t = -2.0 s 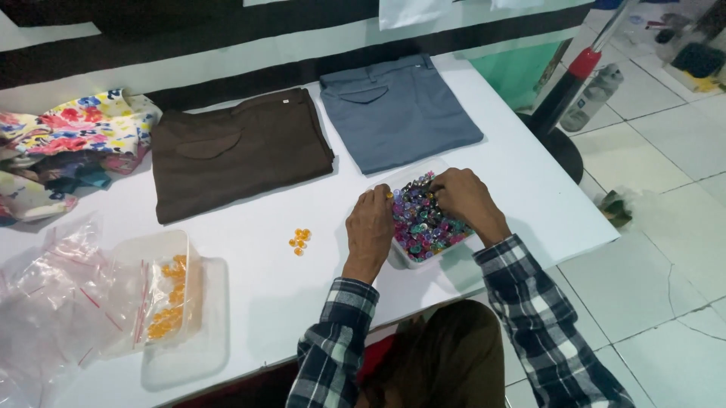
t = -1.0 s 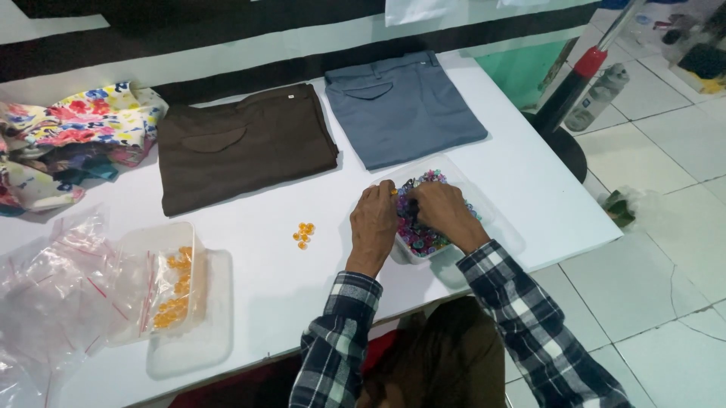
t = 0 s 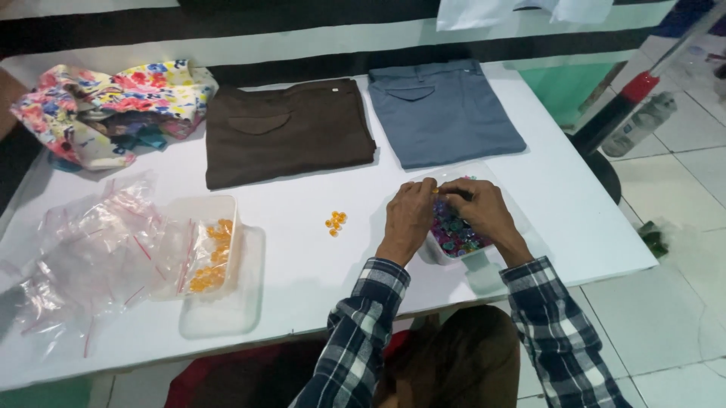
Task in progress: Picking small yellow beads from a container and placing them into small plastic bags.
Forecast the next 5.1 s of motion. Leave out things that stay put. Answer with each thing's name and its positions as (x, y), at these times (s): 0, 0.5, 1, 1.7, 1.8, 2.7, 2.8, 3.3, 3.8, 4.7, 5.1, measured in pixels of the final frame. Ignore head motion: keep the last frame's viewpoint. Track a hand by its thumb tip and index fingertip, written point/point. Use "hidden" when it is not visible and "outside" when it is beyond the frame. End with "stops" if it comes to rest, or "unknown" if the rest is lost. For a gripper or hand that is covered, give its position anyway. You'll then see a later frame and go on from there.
small yellow bead: (436, 192) (350, 227) (332, 237) hidden hidden hidden hidden hidden hidden hidden hidden
left hand: (434, 195)/(432, 190) (355, 230)/(351, 225) (332, 242)/(329, 235) (331, 241)/(326, 230) (332, 242)/(327, 231) (356, 234)/(353, 224) (384, 226)/(384, 217) (428, 217)/(437, 209) (428, 215)/(437, 206) (433, 213)/(440, 207) (442, 215)/(445, 204)
right hand: (443, 197)/(436, 185) (369, 231)/(366, 225) (343, 238)/(344, 229) (347, 240)/(348, 221) (346, 240)/(348, 222) (366, 249)/(361, 225) (392, 248)/(389, 227) (475, 209)/(470, 214) (457, 214)/(447, 216) (461, 210)/(456, 208) (449, 207)/(446, 206)

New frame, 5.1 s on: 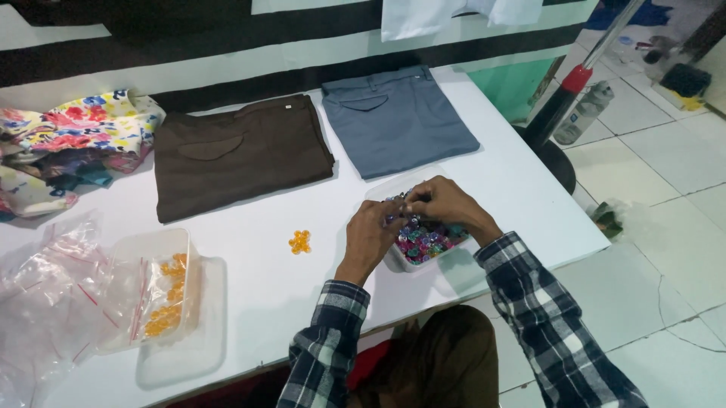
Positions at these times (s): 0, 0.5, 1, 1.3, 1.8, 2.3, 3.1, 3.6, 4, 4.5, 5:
left hand: (398, 220)/(401, 208) (397, 221)/(400, 212) (395, 220)/(399, 210) (393, 219)/(400, 213) (393, 220)/(398, 215) (394, 222)/(399, 214) (393, 221)/(399, 213) (394, 220)/(399, 212) (393, 218)/(398, 211) (393, 218)/(398, 211) (390, 208)/(390, 198)
right hand: (404, 210)/(402, 209) (405, 214)/(397, 214) (428, 198)/(427, 203) (424, 197)/(408, 201) (423, 200)/(419, 205) (429, 215)/(417, 218) (441, 194)/(423, 199) (430, 213)/(407, 214) (429, 204)/(412, 203) (426, 205)/(408, 200) (398, 201)/(388, 191)

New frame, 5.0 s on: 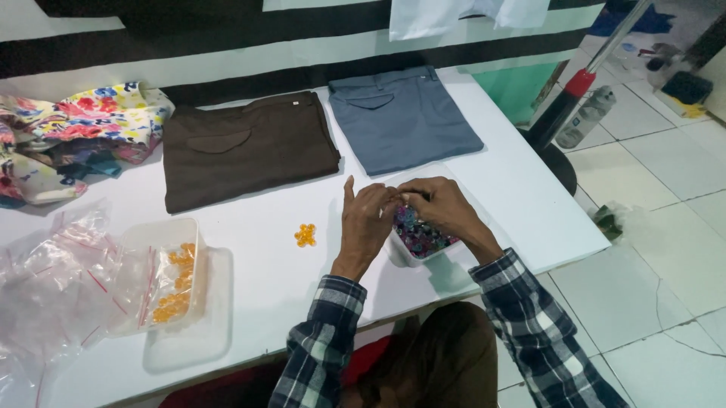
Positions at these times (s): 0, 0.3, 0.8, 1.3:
small yellow bead: hidden (328, 214) (300, 248) hidden
left hand: (396, 204)/(397, 193) (334, 217)/(327, 210) (304, 253)/(292, 240) (305, 248)/(295, 233)
right hand: (405, 196)/(395, 186) (357, 219)/(349, 207) (311, 252)/(317, 232) (311, 231)/(307, 222)

